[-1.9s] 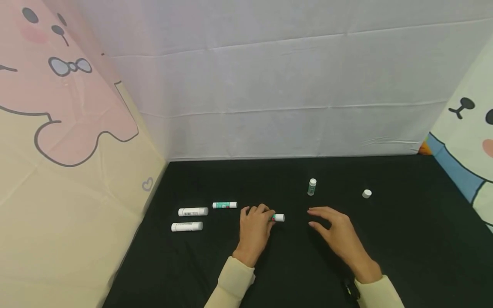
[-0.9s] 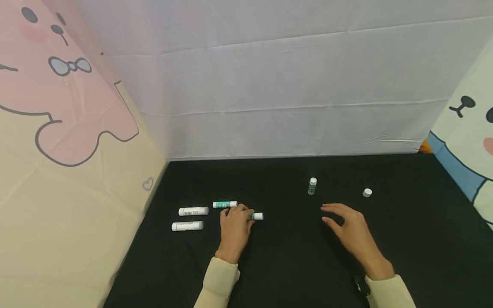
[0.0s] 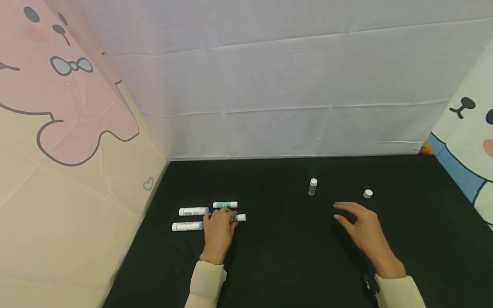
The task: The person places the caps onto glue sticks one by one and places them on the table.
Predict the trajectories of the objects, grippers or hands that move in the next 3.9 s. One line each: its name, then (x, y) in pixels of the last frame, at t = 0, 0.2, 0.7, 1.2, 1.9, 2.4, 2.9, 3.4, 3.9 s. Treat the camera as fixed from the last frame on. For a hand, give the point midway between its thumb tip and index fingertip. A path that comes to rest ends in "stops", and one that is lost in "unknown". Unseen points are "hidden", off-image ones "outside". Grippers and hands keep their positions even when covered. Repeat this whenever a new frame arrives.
green and white glue stick: (235, 218) (233, 219) (227, 221) (221, 222) (220, 224) stops
left hand: (236, 219) (234, 220) (228, 221) (223, 223) (220, 225) (220, 224) (231, 216) (251, 207) (267, 201)
right hand: (334, 211) (336, 210) (343, 208) (350, 205) (360, 202) (363, 198) (365, 196) stops

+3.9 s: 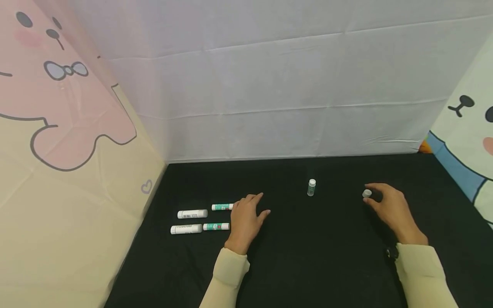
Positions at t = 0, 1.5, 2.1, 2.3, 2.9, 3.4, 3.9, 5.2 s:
white glue stick cap: (367, 193) (366, 195) (366, 197) (366, 197) (363, 200) (359, 205) (357, 207) (351, 212)
left hand: (265, 202) (292, 192) (297, 191) (299, 190) (304, 189) (307, 188) stops
right hand: (366, 193) (363, 196) (363, 196) (363, 197) (359, 200) (356, 204) (355, 206) (349, 212)

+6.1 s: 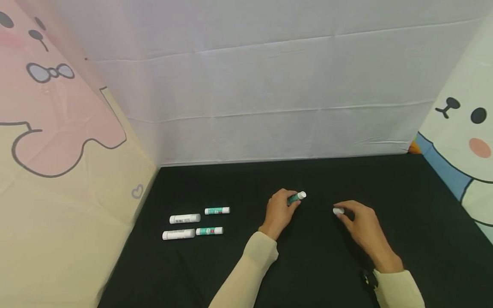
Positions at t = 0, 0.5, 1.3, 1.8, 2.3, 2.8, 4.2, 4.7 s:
green and white glue stick: (296, 198) (293, 202) (294, 209) (294, 212) (294, 213) (294, 215) (297, 222) (298, 223)
white glue stick cap: (338, 210) (335, 209) (326, 209) (321, 210) (316, 210) (310, 213) (307, 221) (306, 223)
left hand: (298, 197) (296, 203) (296, 209) (296, 212) (296, 214) (296, 215) (300, 222) (300, 223)
right hand: (336, 210) (333, 210) (324, 209) (319, 210) (314, 210) (309, 214) (305, 220) (303, 222)

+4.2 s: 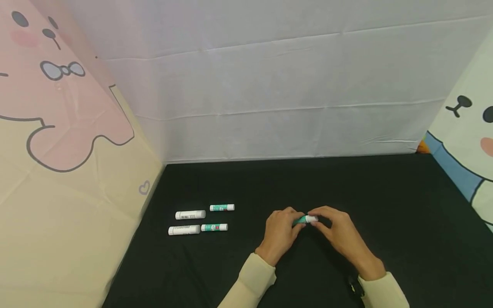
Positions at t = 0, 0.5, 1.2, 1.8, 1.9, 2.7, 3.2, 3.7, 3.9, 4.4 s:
green and white glue stick: (302, 220) (302, 221) (301, 221) (301, 223) (301, 223) (283, 215) (273, 212) (264, 208) (260, 207) (254, 203)
white glue stick cap: (311, 219) (311, 221) (309, 222) (308, 224) (308, 224) (290, 215) (280, 211) (271, 207) (267, 206) (260, 203)
left hand: (304, 220) (304, 221) (303, 223) (301, 226) (301, 227) (284, 215) (274, 211) (265, 208) (261, 206) (255, 202)
right hand: (309, 219) (308, 221) (305, 220) (302, 221) (303, 222) (304, 219) (310, 217) (314, 216) (316, 216) (321, 216)

